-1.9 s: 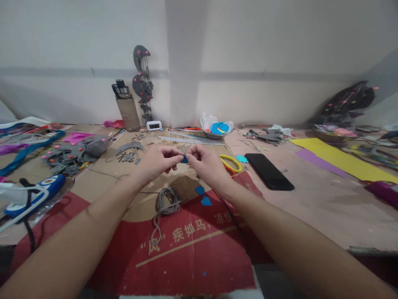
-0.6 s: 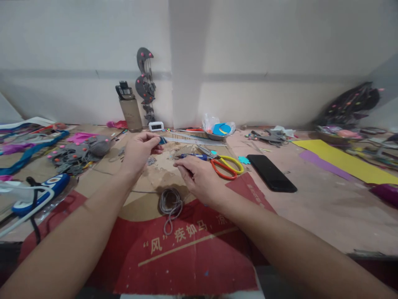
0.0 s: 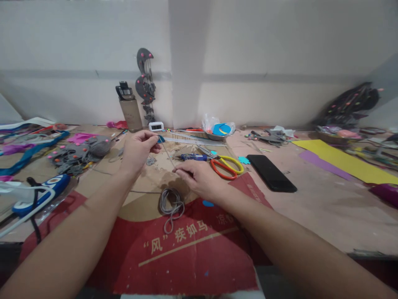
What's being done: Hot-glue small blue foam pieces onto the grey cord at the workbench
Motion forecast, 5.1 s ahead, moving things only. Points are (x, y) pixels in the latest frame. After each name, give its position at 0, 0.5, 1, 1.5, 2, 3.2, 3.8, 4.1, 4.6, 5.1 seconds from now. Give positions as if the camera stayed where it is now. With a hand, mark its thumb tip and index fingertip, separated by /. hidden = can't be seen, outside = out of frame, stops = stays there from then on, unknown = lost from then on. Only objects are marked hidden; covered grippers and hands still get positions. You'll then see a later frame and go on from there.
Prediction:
small blue foam piece: (161, 140) (159, 133) (160, 139) (164, 141) (164, 141) (162, 140) (177, 147) (179, 148) (179, 150) (181, 153)
blue hot glue gun: (198, 158) (197, 161) (193, 139) (190, 143) (190, 144) (196, 144) hidden hidden hidden hidden
left hand: (159, 136)/(158, 137) (156, 132)/(155, 134) (159, 138)/(156, 140) (164, 138)/(160, 142) (164, 139)/(160, 142) (162, 138)/(159, 141) (173, 147)/(175, 148) (177, 147)/(177, 148) (180, 147)/(179, 149) (182, 149)/(181, 151)
right hand: (179, 169)/(175, 175) (199, 166)/(203, 167) (192, 156)/(188, 145) (191, 160)/(186, 152) (190, 161)/(186, 154) (196, 157)/(194, 155) (178, 154)/(186, 150) (183, 150)/(187, 147) (183, 148)/(185, 152) (185, 149)/(187, 152)

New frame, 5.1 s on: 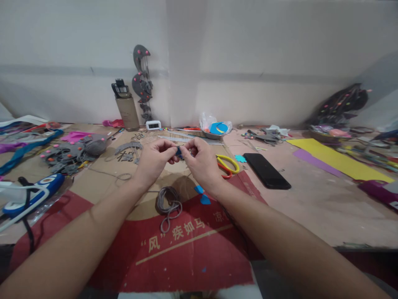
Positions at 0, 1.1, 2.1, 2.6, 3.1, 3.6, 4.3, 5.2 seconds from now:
small blue foam piece: (178, 151) (177, 152) (141, 129) (133, 125) (153, 132) (158, 138) stops
blue hot glue gun: hidden hidden hidden (187, 155) (189, 146) (192, 139) (186, 142) (186, 142)
left hand: (179, 148)/(179, 150) (175, 152)/(176, 153) (138, 128)/(138, 129) (128, 124)/(127, 125) (149, 131)/(147, 133) (157, 136)/(153, 140) (161, 137)/(158, 141) (160, 136)/(158, 140)
right hand: (183, 147)/(185, 151) (181, 154)/(180, 149) (176, 165)/(171, 165) (179, 166)/(181, 183) unknown

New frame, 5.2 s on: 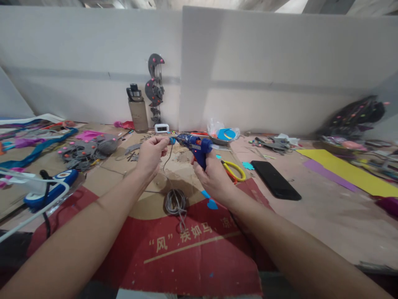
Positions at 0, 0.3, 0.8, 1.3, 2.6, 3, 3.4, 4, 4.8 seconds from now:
small blue foam piece: (172, 141) (171, 140) (174, 142) (183, 147) (187, 151) (194, 153) (193, 156) (191, 160) (188, 158)
blue hot glue gun: (198, 145) (198, 145) (199, 154) (213, 159) (213, 159) (213, 159) hidden hidden hidden
left hand: (172, 138)/(169, 142) (169, 137)/(167, 141) (171, 139)/(170, 142) (178, 148)/(179, 147) (185, 148)/(184, 150) (190, 148)/(190, 153) (191, 155)/(193, 153) (189, 158)/(189, 161) (186, 157)/(187, 159)
right hand: (197, 163)/(194, 157) (197, 163)/(195, 157) (203, 162)/(203, 162) (184, 155)/(193, 147) (193, 149)/(196, 152) (197, 149)/(198, 153) (196, 153)/(197, 156) (194, 156)/(195, 160) (194, 155)/(191, 154)

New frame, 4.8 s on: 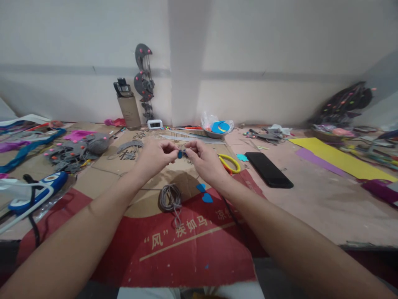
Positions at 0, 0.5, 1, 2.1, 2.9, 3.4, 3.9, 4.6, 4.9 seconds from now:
small blue foam piece: (180, 154) (185, 155) (169, 145) (158, 131) (162, 136) (165, 139) stops
blue hot glue gun: hidden hidden hidden (199, 154) (197, 133) (191, 139) stops
left hand: (178, 152)/(180, 154) (184, 154)/(185, 156) (170, 144)/(170, 144) (157, 130)/(156, 131) (163, 135)/(161, 137) (165, 137)/(163, 139) stops
right hand: (186, 150)/(183, 149) (187, 152)/(188, 156) (181, 158)/(176, 158) (197, 161)/(203, 163) (192, 148)/(189, 140) (187, 152)/(186, 142) stops

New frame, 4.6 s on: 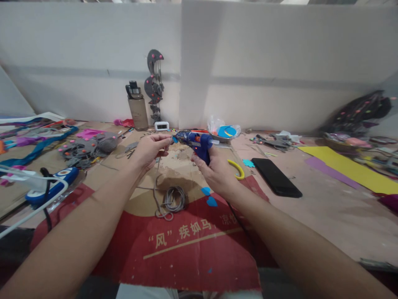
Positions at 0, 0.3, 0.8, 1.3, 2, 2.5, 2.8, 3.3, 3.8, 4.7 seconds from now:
small blue foam piece: (174, 140) (174, 139) (174, 139) (174, 139) (179, 142) (178, 142) (177, 142) (181, 145) (181, 147) (183, 151)
blue hot glue gun: (198, 141) (199, 141) (199, 142) (200, 141) (195, 155) (187, 162) stops
left hand: (175, 139)/(172, 141) (175, 139)/(172, 142) (175, 139)/(172, 141) (175, 139)/(172, 141) (178, 143)/(178, 141) (174, 143)/(176, 143) (174, 142)/(175, 141) (180, 144)/(180, 143) (180, 145)/(181, 145) (181, 150)/(184, 150)
right hand: (194, 155)/(193, 145) (194, 155)/(192, 145) (193, 156)/(193, 146) (194, 155)/(194, 145) (193, 160)/(200, 163) (180, 146)/(187, 146) (176, 144)/(182, 141) (185, 143)/(185, 144) (183, 142)/(183, 144) (185, 149)/(185, 151)

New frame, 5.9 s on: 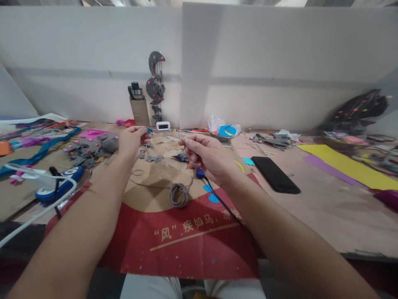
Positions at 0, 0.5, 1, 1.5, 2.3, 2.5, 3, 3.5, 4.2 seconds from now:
small blue foam piece: (149, 130) (147, 128) (146, 126) (160, 130) (172, 138) stops
blue hot glue gun: (191, 161) (191, 161) (191, 161) (190, 160) (196, 140) stops
left hand: (147, 128)/(145, 129) (145, 126)/(142, 128) (144, 125)/(143, 126) (159, 129)/(158, 131) (171, 136)/(169, 141) (171, 135)/(169, 139) stops
right hand: (184, 139)/(182, 145) (155, 227)/(151, 235) (180, 173)/(177, 180) (193, 168)/(195, 168) (194, 155)/(191, 148) stops

